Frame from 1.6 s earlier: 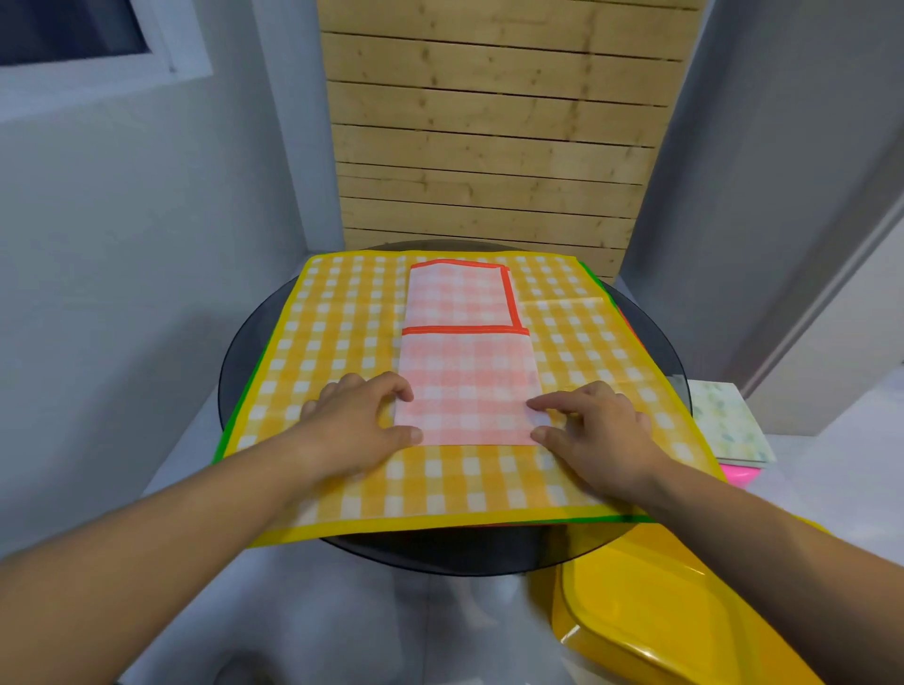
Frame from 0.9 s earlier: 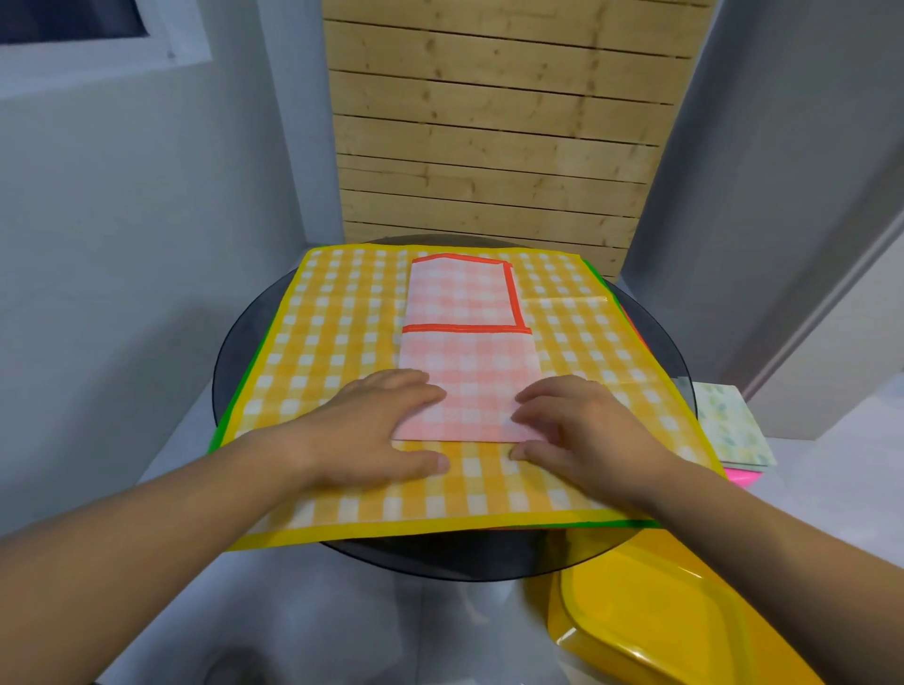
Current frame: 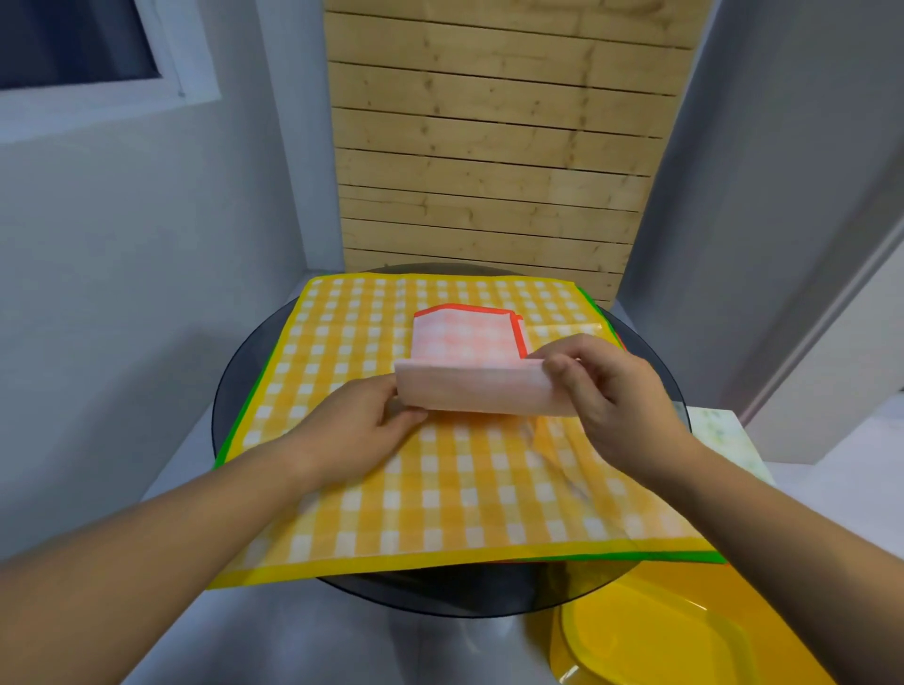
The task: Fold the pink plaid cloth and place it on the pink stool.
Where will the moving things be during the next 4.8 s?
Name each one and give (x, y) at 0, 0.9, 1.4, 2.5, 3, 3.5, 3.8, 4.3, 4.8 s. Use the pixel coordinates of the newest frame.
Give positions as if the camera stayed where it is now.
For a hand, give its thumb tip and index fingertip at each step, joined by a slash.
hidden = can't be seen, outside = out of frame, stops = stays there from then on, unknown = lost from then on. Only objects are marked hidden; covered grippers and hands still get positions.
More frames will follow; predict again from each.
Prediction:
pink plaid cloth: (473, 367) (472, 375) (472, 378) (470, 379) (472, 379) (477, 377) (484, 374) (670, 351) (836, 471)
left hand: (424, 407)/(437, 389) (439, 404)/(409, 367) (435, 407)/(415, 358) (452, 406)/(429, 389) (431, 406)/(422, 382) (416, 384)/(414, 373) (427, 379)/(421, 365) (621, 349)/(609, 329) (829, 490)/(788, 448)
right hand: (552, 357)/(532, 365) (528, 390)/(529, 364) (534, 394)/(525, 384) (528, 405)/(525, 384) (555, 404)/(532, 389) (535, 371)/(543, 374) (544, 371)/(551, 356) (765, 375)/(764, 366) outside

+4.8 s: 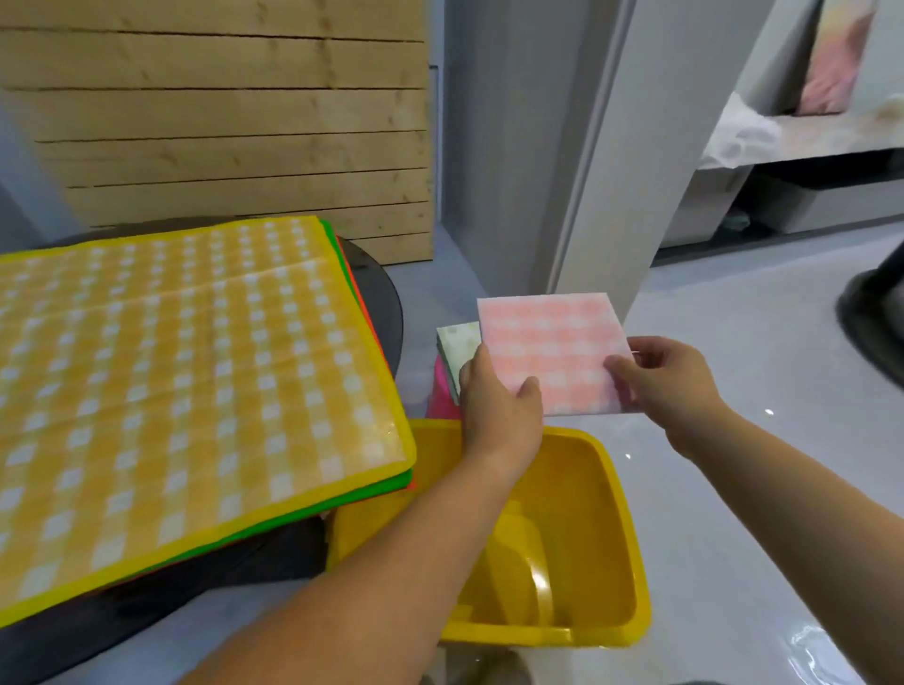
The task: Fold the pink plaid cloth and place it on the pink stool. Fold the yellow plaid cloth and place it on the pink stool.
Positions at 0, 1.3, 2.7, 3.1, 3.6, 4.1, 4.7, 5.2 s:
pink plaid cloth: (555, 352) (487, 348) (454, 349) stops
yellow plaid cloth: (162, 360) (162, 360) (162, 360) (162, 360) (187, 359) (174, 361) (225, 333) (239, 340)
left hand: (530, 375)/(501, 343) (493, 379)/(449, 354) outside/(34, 512) outside/(23, 541) outside outside outside (32, 310)/(37, 325)
right hand: (609, 360)/(609, 350) (524, 348)/(523, 347) (42, 490)/(55, 462) (52, 618)/(55, 541) (51, 575)/(72, 566) (8, 503)/(25, 504) (105, 230)/(111, 239) (188, 287)/(183, 297)

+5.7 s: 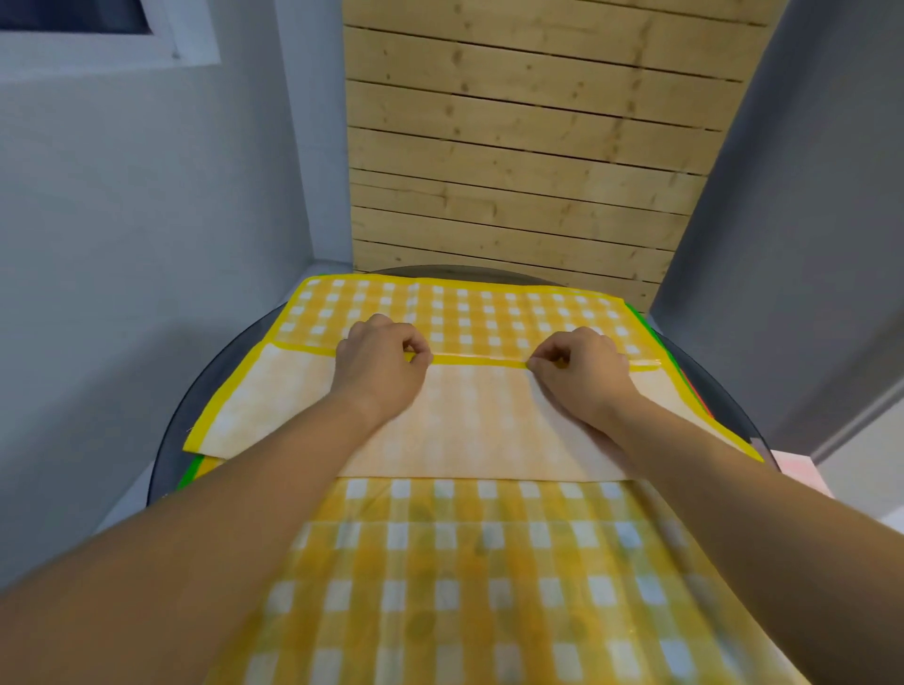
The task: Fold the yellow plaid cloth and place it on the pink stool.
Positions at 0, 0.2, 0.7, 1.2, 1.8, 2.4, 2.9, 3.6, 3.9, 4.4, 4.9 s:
yellow plaid cloth: (473, 384) (473, 384) (461, 388) (460, 389) (469, 380) (493, 382) (482, 407) (480, 409) (481, 423) (468, 449) (485, 450)
left hand: (423, 350)/(428, 357) (427, 348)/(432, 352) (428, 346)/(432, 345) (428, 345)/(430, 345) (432, 347)/(424, 335) (491, 392)/(458, 387) (451, 476)/(456, 393) (436, 472)/(451, 446) (443, 500)/(456, 457) (503, 535)/(466, 541) (498, 561)/(516, 494)
right hand: (532, 357)/(533, 366) (531, 334)/(535, 334) (510, 298)/(526, 283) (500, 303)/(516, 288) (516, 270)/(520, 278) (553, 292)/(561, 305) (573, 468)/(576, 477) (564, 479)/(559, 480) (580, 492)/(573, 491) (608, 487)/(601, 486) (570, 536)/(557, 494)

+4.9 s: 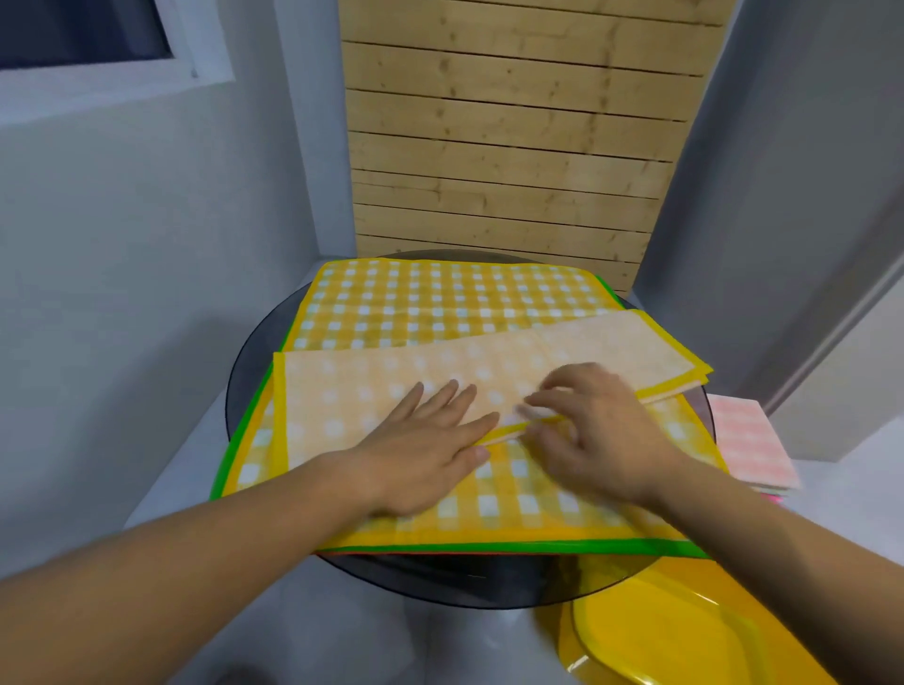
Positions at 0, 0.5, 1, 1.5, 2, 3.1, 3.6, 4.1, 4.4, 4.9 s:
yellow plaid cloth: (473, 381) (483, 382) (486, 385) (477, 387) (480, 386) (492, 385) (491, 383) (486, 422) (480, 441) (479, 393)
left hand: (483, 447)/(497, 408) (490, 468)/(513, 420) (492, 468)/(512, 422) (384, 426)/(365, 381) (430, 387)/(411, 345) (492, 380)/(484, 340) (492, 382)/(483, 342) (455, 370)/(432, 370) (468, 390)/(433, 392) (462, 380)/(433, 383)
right hand: (532, 425)/(526, 406) (617, 407)/(624, 376) (564, 408)/(562, 370) (529, 424)/(522, 388) (528, 425)/(521, 387) (518, 349)/(519, 323) (574, 333)/(594, 319) (556, 388)/(554, 386) (549, 410)/(561, 430) (519, 435)/(517, 429)

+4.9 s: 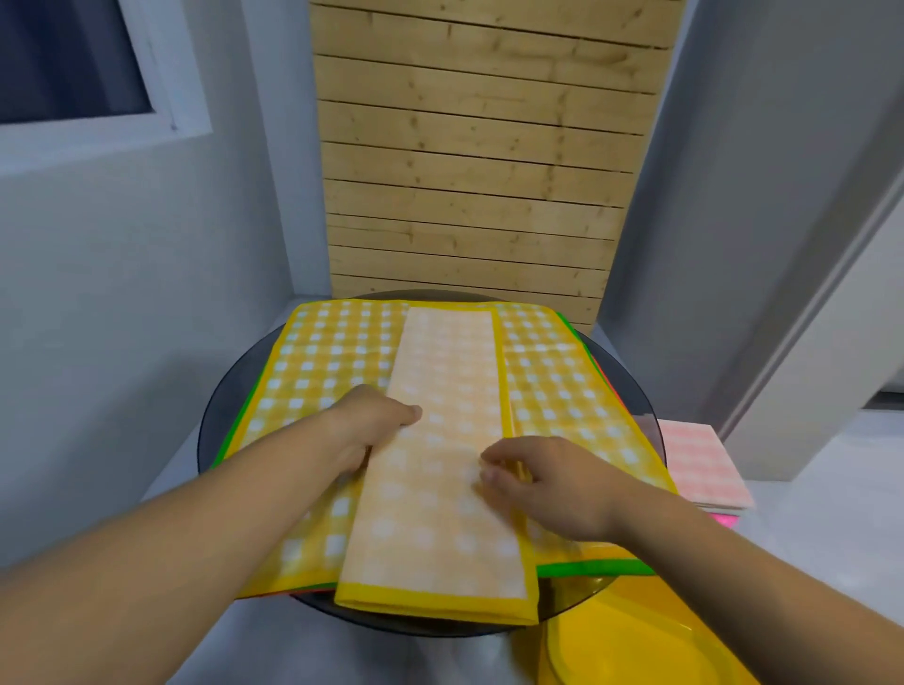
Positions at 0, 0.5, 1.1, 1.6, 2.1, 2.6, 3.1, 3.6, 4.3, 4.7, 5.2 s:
yellow plaid cloth: (446, 427) (448, 429) (449, 431) (447, 431) (451, 391) (457, 386) (459, 414) stops
left hand: (431, 415)/(404, 418) (451, 551)/(458, 474) (447, 578)/(460, 493) (418, 462)/(446, 471) (412, 426)/(409, 414) (406, 419)/(400, 425) (420, 459)/(400, 419) (468, 485)/(424, 447) (416, 483)/(408, 430) (418, 493)/(420, 427) (437, 531)/(430, 435)
right hand: (483, 465)/(482, 460) (491, 539)/(484, 506) (507, 648)/(501, 592) (515, 561)/(515, 560) (507, 326)/(503, 342) (507, 416)/(524, 376) (524, 457)/(510, 456) (486, 478)/(497, 461) (520, 492)/(517, 464) (512, 496)/(515, 463) (495, 509)/(505, 488)

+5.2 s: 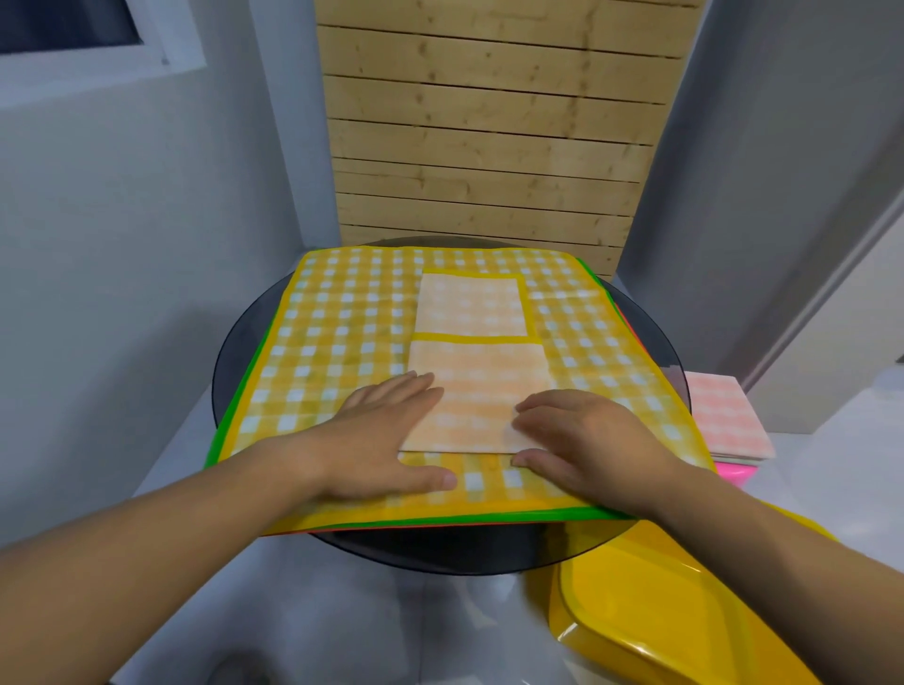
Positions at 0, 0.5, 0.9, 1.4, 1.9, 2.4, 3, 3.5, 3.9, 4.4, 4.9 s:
yellow plaid cloth: (475, 362) (476, 362) (487, 372) (490, 333) (482, 353) (484, 355) (487, 355) (487, 355) (500, 346) (745, 337) (831, 443)
left hand: (454, 476)/(446, 382) (457, 456)/(454, 366) (449, 405)/(460, 385) (447, 362)/(433, 375) (464, 380)/(442, 345) (477, 383)/(443, 348) (422, 382)/(436, 337) (441, 353)/(409, 324) (456, 339)/(437, 311) (680, 349)/(640, 289) (801, 464)/(765, 413)
right hand: (513, 455)/(523, 434) (533, 406)/(518, 404) (566, 361)/(547, 362) (542, 372)/(546, 357) (512, 379)/(531, 369) (502, 383)/(538, 373) (550, 386)/(532, 367) (544, 348)/(558, 344) (555, 354)/(558, 329) (823, 361)/(829, 334) outside/(896, 435)

